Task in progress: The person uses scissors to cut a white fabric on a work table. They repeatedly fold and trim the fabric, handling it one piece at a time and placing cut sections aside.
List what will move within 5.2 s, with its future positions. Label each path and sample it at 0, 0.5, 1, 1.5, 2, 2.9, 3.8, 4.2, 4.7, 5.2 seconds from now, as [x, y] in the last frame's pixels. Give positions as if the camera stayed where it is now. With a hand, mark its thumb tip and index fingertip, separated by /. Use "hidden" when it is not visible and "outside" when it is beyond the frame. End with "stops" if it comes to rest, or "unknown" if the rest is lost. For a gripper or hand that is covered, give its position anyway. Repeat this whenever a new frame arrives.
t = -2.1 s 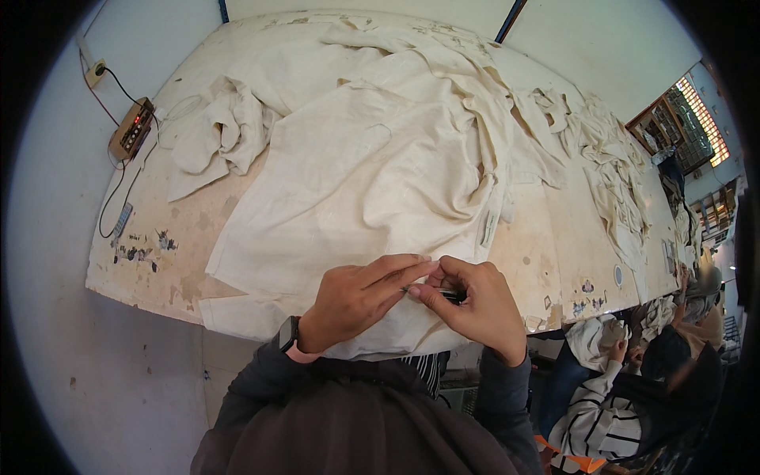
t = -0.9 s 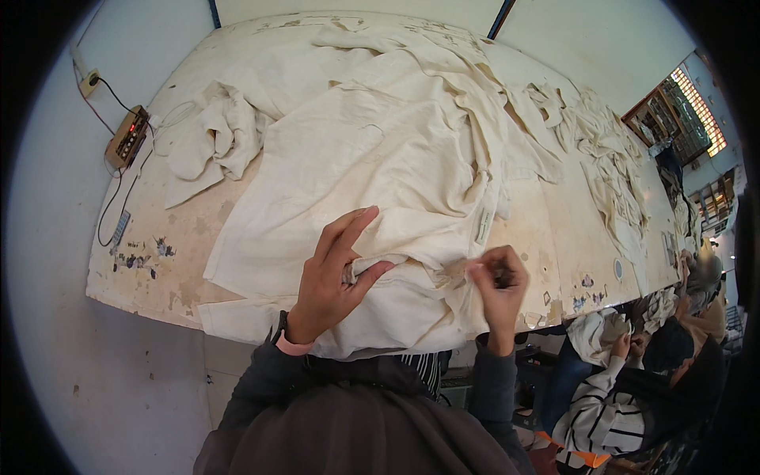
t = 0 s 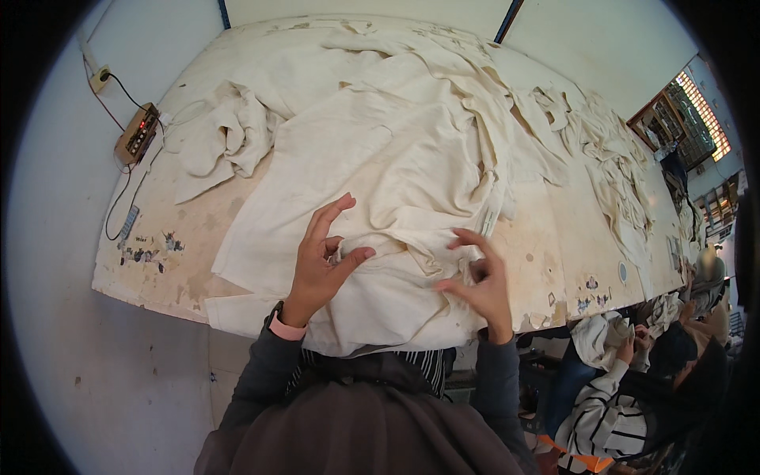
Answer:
black thread snips: [480, 274] [598, 252] [527, 234] [505, 249] [484, 248] [499, 246] [497, 248] [497, 247] [363, 208] [336, 188]
white short-sleeved shirt: [374, 222] [367, 233] [375, 240] [376, 208] [372, 202] [375, 205] [375, 200] [377, 201] [379, 191] [369, 183]
left hand: [375, 259]/[354, 199] [290, 314]/[282, 282] [230, 200]/[228, 196] [280, 227]/[277, 211] [286, 298]/[285, 283] [253, 236]/[252, 232] [243, 160]/[248, 154] [284, 176]/[284, 177] [281, 178]/[280, 181] [299, 201]/[290, 186]
right hand: [455, 261]/[456, 247] [564, 243]/[570, 231] [510, 232]/[513, 215] [483, 247]/[488, 234] [475, 254]/[470, 239] [485, 245]/[482, 235] [485, 246]/[481, 236] [485, 246]/[482, 237] [347, 220]/[355, 196] [322, 194]/[332, 184]

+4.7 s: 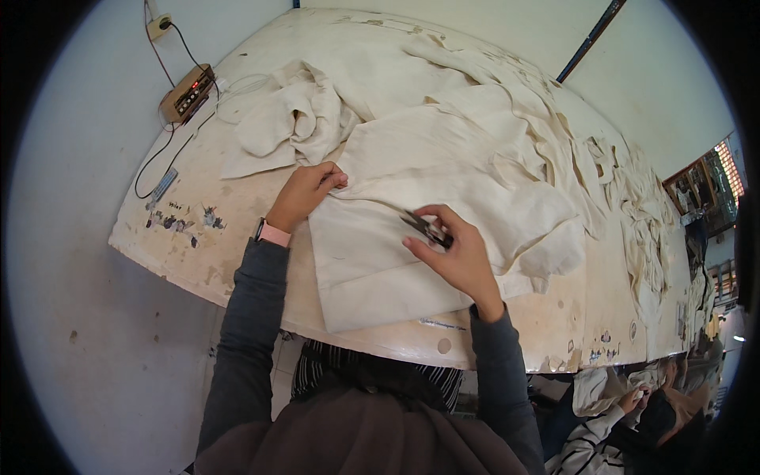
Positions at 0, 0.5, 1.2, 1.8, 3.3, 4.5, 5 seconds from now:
black thread snips: [430, 230] [398, 200] [394, 198] [379, 201] [421, 328] [447, 314] [421, 322]
white short-sleeved shirt: [439, 214] [435, 205] [439, 204] [440, 204] [437, 236] [466, 239] [451, 237]
left hand: [344, 178]/[341, 179] [360, 206]/[352, 188] [347, 182]/[350, 182] [347, 165]/[342, 168] [383, 328]/[356, 279] [389, 299]/[402, 310] [387, 302]/[400, 317]
right hand: [412, 239]/[423, 217] [383, 204]/[394, 195] [377, 197]/[395, 194] [365, 201]/[384, 201] [409, 333]/[416, 316] [431, 318]/[455, 302] [418, 325]/[435, 315]

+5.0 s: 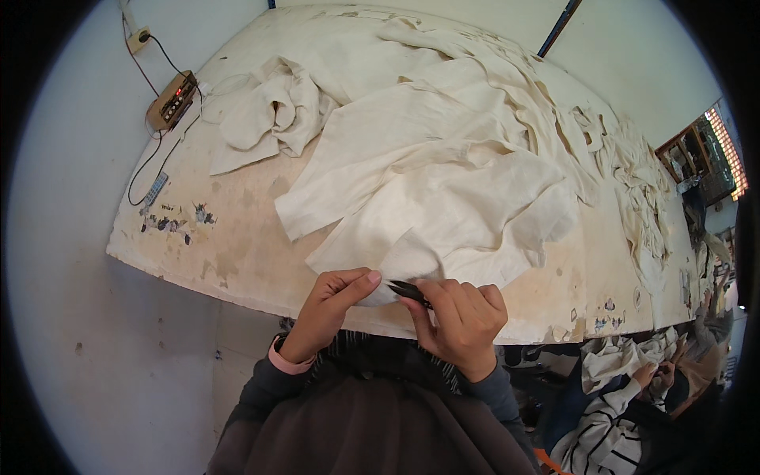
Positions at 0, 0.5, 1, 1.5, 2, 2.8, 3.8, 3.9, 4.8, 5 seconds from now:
black thread snips: [411, 292] [545, 286] [541, 278] [464, 358] [451, 298] hidden [503, 348] [502, 345] [485, 312] [489, 301]
white short-sleeved shirt: [433, 204] [414, 226] [408, 249] [405, 254] [412, 266] [479, 433] hidden hidden hidden hidden
left hand: [375, 275]/[390, 290] [249, 273]/[256, 270] [249, 265]/[268, 226] [350, 288]/[366, 231] [378, 296]/[388, 256] [377, 286]/[383, 247] [242, 237]/[250, 187] [251, 236]/[262, 186] [382, 339]/[392, 317] [386, 341]/[395, 321]
right hand: [408, 296]/[424, 283] [526, 272]/[544, 264] [517, 256]/[539, 231] [453, 354]/[436, 333] [417, 326]/[446, 254] [482, 466]/[493, 451] [483, 364]/[471, 343] [482, 361]/[469, 337] [469, 333]/[457, 303] [469, 312]/[463, 287]

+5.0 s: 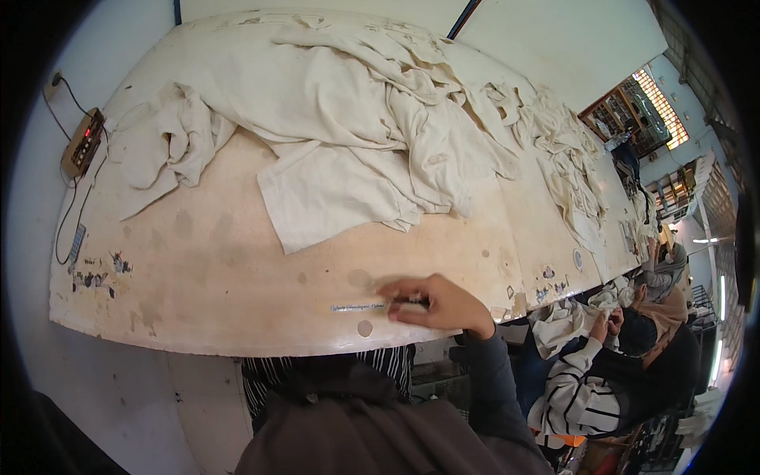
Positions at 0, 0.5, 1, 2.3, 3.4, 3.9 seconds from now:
black thread snips: [413, 300] [327, 182] [293, 203] [413, 90] [536, 62] [530, 206]
white short-sleeved shirt: [422, 113] [422, 113] [422, 113] [419, 86] [294, 120] [374, 220]
right hand: [395, 316]/[384, 290] [305, 196]/[304, 187] [278, 212]/[279, 201] [402, 92]/[414, 87] [510, 43]/[507, 36] [526, 205]/[522, 194]

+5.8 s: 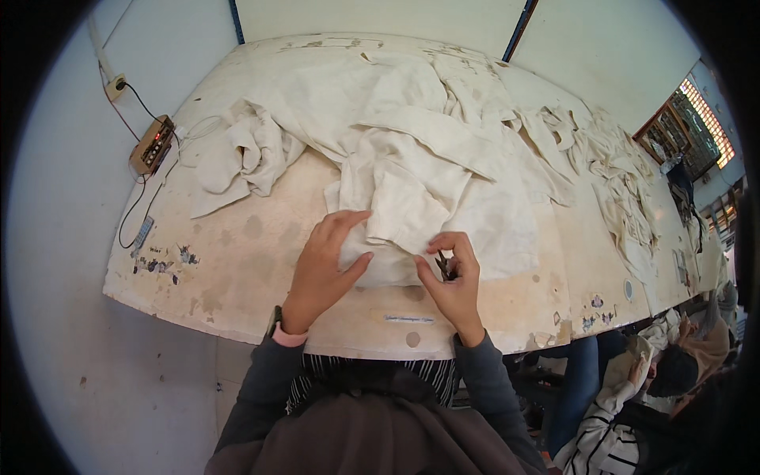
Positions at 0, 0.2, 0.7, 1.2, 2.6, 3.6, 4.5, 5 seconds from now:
black thread snips: [445, 266] [421, 253] [445, 289] [433, 283] [456, 300] [450, 304] [479, 261] [444, 283]
left hand: [369, 262]/[370, 216] [390, 240]/[404, 219] [382, 262]/[391, 254] [392, 264]/[401, 255] [407, 272]/[432, 264] [411, 272]/[427, 260] [409, 286]/[414, 273] [404, 281]/[409, 271]
right hand: [421, 267]/[429, 244] [417, 257]/[422, 231] [425, 291]/[440, 275] [421, 285]/[431, 276] [435, 303]/[453, 289] [424, 301]/[457, 281] [450, 251]/[457, 246] [430, 276]/[437, 267]

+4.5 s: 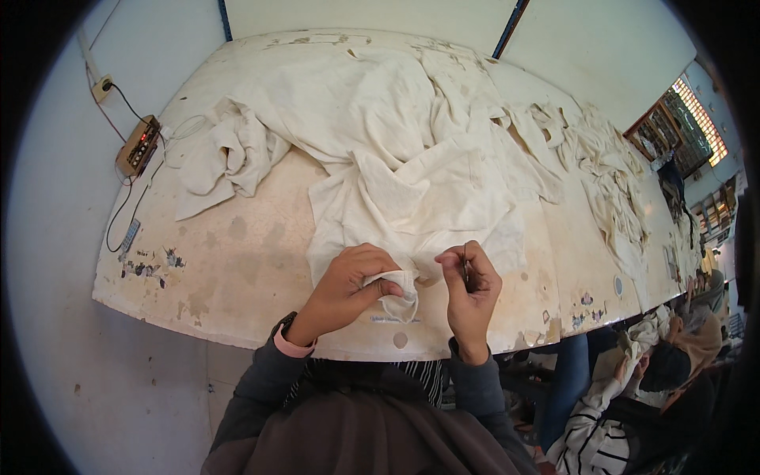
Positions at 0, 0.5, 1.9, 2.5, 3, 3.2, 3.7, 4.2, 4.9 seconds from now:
black thread snips: [465, 268] [429, 290] [664, 180] [524, 173] [431, 287] [424, 297] [416, 321] [423, 305] [422, 310]
white short-sleeved shirt: [422, 208] [421, 210] [506, 191] [439, 233] [454, 231] [461, 231] [455, 231] [457, 228] [454, 224]
left hand: [395, 294]/[399, 280] [389, 289]/[395, 279] [336, 223]/[332, 203] [305, 245]/[326, 214] [368, 272]/[367, 262] [378, 297]/[381, 286] [366, 274]/[362, 249] [372, 279]/[366, 265] [365, 277]/[364, 254]
right hand: [435, 258]/[442, 253] [416, 284]/[422, 275] [696, 151]/[689, 133] [502, 164]/[507, 151] [388, 276]/[411, 278] [387, 290]/[407, 282] [400, 313]/[408, 297] [400, 303]/[416, 288] [395, 311]/[414, 292]

